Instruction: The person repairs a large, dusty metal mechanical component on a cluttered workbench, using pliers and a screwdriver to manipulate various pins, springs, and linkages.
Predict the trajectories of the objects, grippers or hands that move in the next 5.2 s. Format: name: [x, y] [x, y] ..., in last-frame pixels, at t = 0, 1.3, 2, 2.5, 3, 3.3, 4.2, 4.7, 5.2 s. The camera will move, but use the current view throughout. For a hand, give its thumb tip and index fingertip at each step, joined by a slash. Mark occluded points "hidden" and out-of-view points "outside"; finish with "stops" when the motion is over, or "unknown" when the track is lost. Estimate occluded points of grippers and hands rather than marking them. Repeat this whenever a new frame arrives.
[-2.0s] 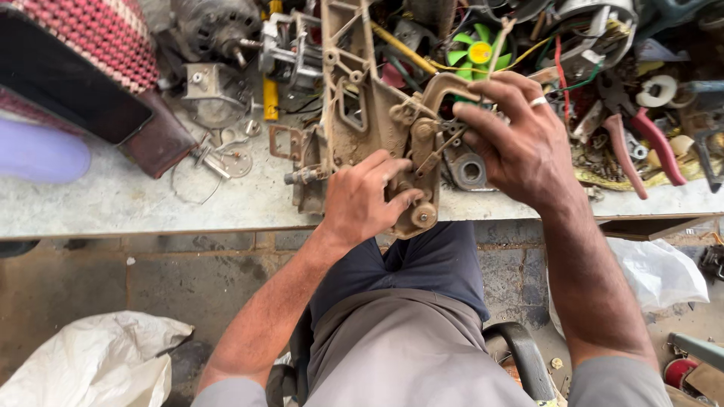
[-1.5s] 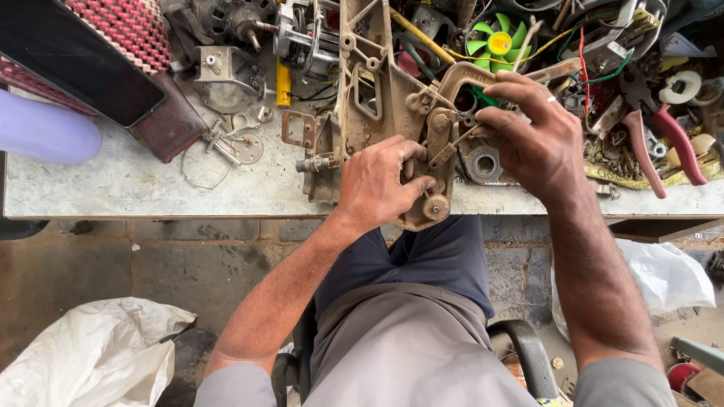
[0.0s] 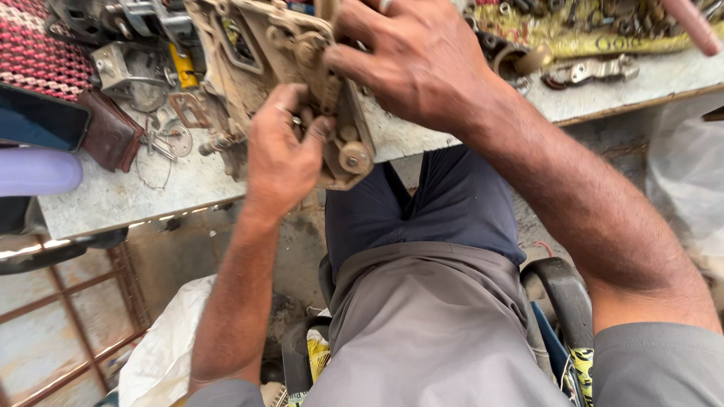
dusty metal bracket assembly with pedal and linkage: [283, 68] [282, 51] [273, 50] [275, 51] [275, 57] [262, 62] [262, 62] [269, 67] [266, 60]
small metal pin: [296, 120] [284, 109] [278, 109] [280, 105] hidden hidden [514, 18] hidden hidden
left hand: [328, 117]/[319, 96] [329, 103]/[325, 78] [309, 96]/[316, 76] [300, 87]/[313, 78] [275, 101]/[271, 77] [340, 121]/[353, 98] [371, 145]/[335, 113] [364, 172]/[285, 104] [365, 165]/[295, 107]
right hand: [358, 68]/[345, 60] [374, 54]/[370, 53] [349, 44]/[344, 44] [357, 53]/[333, 50] [412, 99]/[407, 90] [403, 133]/[402, 118] [541, 22]/[547, 16] [562, 49]/[573, 33] [688, 6]/outside

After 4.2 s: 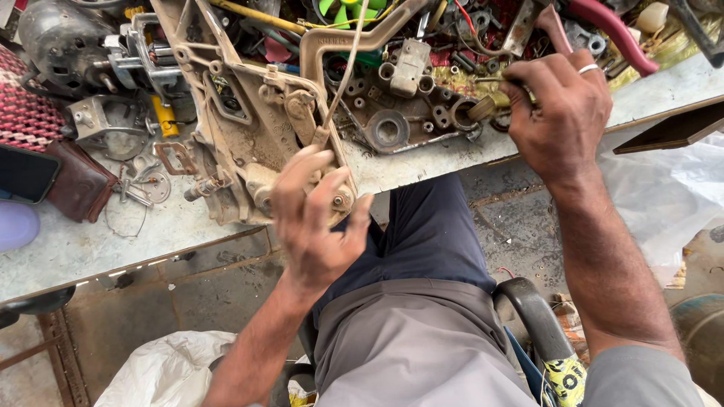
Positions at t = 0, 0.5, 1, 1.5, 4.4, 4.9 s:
left hand: [375, 193]/[343, 166] [367, 219]/[288, 157] [365, 211]/[295, 159] stops
right hand: [512, 82]/[517, 78] [533, 105]/[542, 93] [625, 72]/[641, 45] [604, 34]/[623, 8] outside outside

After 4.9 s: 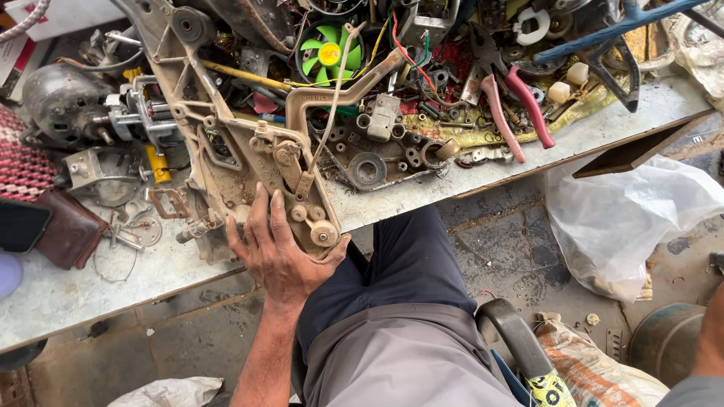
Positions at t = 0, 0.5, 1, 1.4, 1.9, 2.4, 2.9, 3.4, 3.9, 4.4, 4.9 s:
long screwdriver with green handle: hidden hidden [549, 204] [557, 201] [537, 227] [540, 238] [534, 232] [516, 234] [527, 253] [487, 227] [481, 222]
left hand: [347, 238]/[279, 194] [347, 239]/[279, 193] [347, 242]/[281, 194] [342, 243]/[270, 195] [270, 192]/[230, 145] [276, 203]/[224, 139] [280, 197]/[225, 132] [283, 211]/[223, 130] [282, 213]/[227, 129] [282, 212]/[219, 124] [281, 220]/[221, 128]
right hand: [675, 129]/[676, 130] [641, 239]/[645, 240] [625, 227]/[629, 229] [631, 239]/[638, 242] [599, 271]/[608, 275] [603, 267]/[613, 270] [596, 264]/[605, 261] [583, 263]/[594, 261] [578, 260]/[595, 263] [555, 252]/[563, 246] [546, 240]/[556, 240]

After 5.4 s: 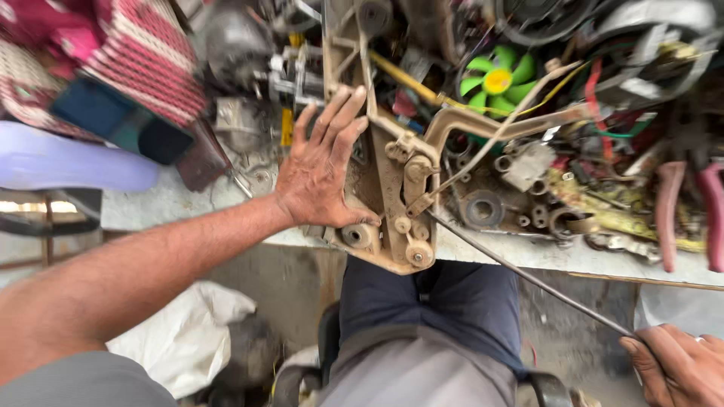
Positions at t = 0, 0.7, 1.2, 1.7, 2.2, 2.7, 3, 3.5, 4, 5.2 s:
dusty metal bracket assembly with pedal and linkage: [382, 158] [382, 157] [374, 140] [377, 158] [380, 156] [380, 151] [379, 149] [379, 147] [380, 149] [388, 163]
long screwdriver with green handle: [566, 298] [564, 303] [581, 288] [592, 319] [565, 310] [561, 299] [553, 293] [549, 291] [541, 291] [524, 287]
left hand: [380, 222]/[361, 119] [383, 218]/[365, 117] [378, 209]/[356, 99] [417, 228]/[392, 182] [425, 217]/[402, 195] [424, 217]/[404, 199] [419, 216]/[403, 195] [418, 212]/[404, 193] [420, 217]/[403, 192] [442, 229]/[413, 210]
right hand: [624, 339]/[638, 345] [630, 337]/[639, 340] [643, 348]/[675, 368] [655, 387]/[677, 398] [614, 364]/[636, 372] [611, 352]/[630, 359] [598, 346]/[612, 353] [591, 345]/[606, 349] [582, 345]/[596, 348] [571, 343]/[580, 343]

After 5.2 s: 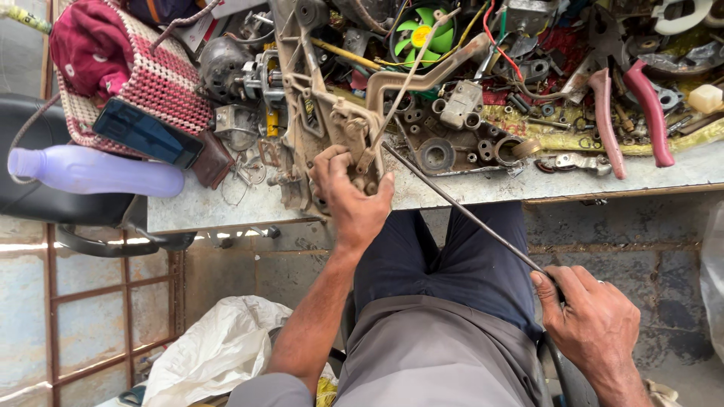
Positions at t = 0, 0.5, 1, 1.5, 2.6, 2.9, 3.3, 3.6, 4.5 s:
dusty metal bracket assembly with pedal and linkage: [330, 122] [335, 122] [312, 126] [312, 131] [256, 140] [258, 136] [263, 138] [272, 134] [288, 135]
long screwdriver with green handle: [486, 228] [496, 226] [512, 226] [515, 218] [515, 189] [513, 186] [507, 187] [500, 185] [476, 154]
left hand: [391, 177]/[359, 160] [378, 189]/[357, 165] [328, 203]/[318, 158] [334, 209]/[320, 167] [233, 227]/[262, 172] [242, 231]/[263, 169] [250, 230]/[266, 169] [267, 227]/[278, 170] [321, 225]/[316, 185]
right hand: [535, 275]/[548, 276] [543, 271]/[556, 270] [562, 272]/[575, 271] [564, 276]/[573, 260] [556, 239]/[570, 219] [559, 242]/[573, 227] [556, 246]/[568, 228] [549, 245]/[558, 220] [511, 182]/[515, 161]

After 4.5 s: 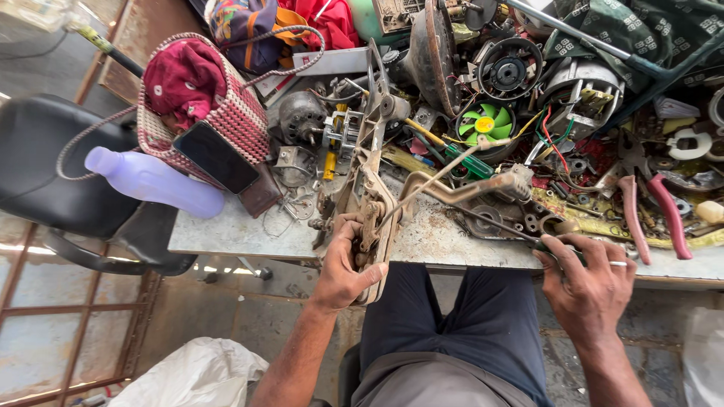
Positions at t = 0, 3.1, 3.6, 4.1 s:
dusty metal bracket assembly with pedal and linkage: [368, 187] hidden [441, 213] [429, 212]
right hand: [540, 256]/[546, 238] [473, 252]/[494, 223] [502, 229]/[497, 207] [499, 225]/[492, 206]

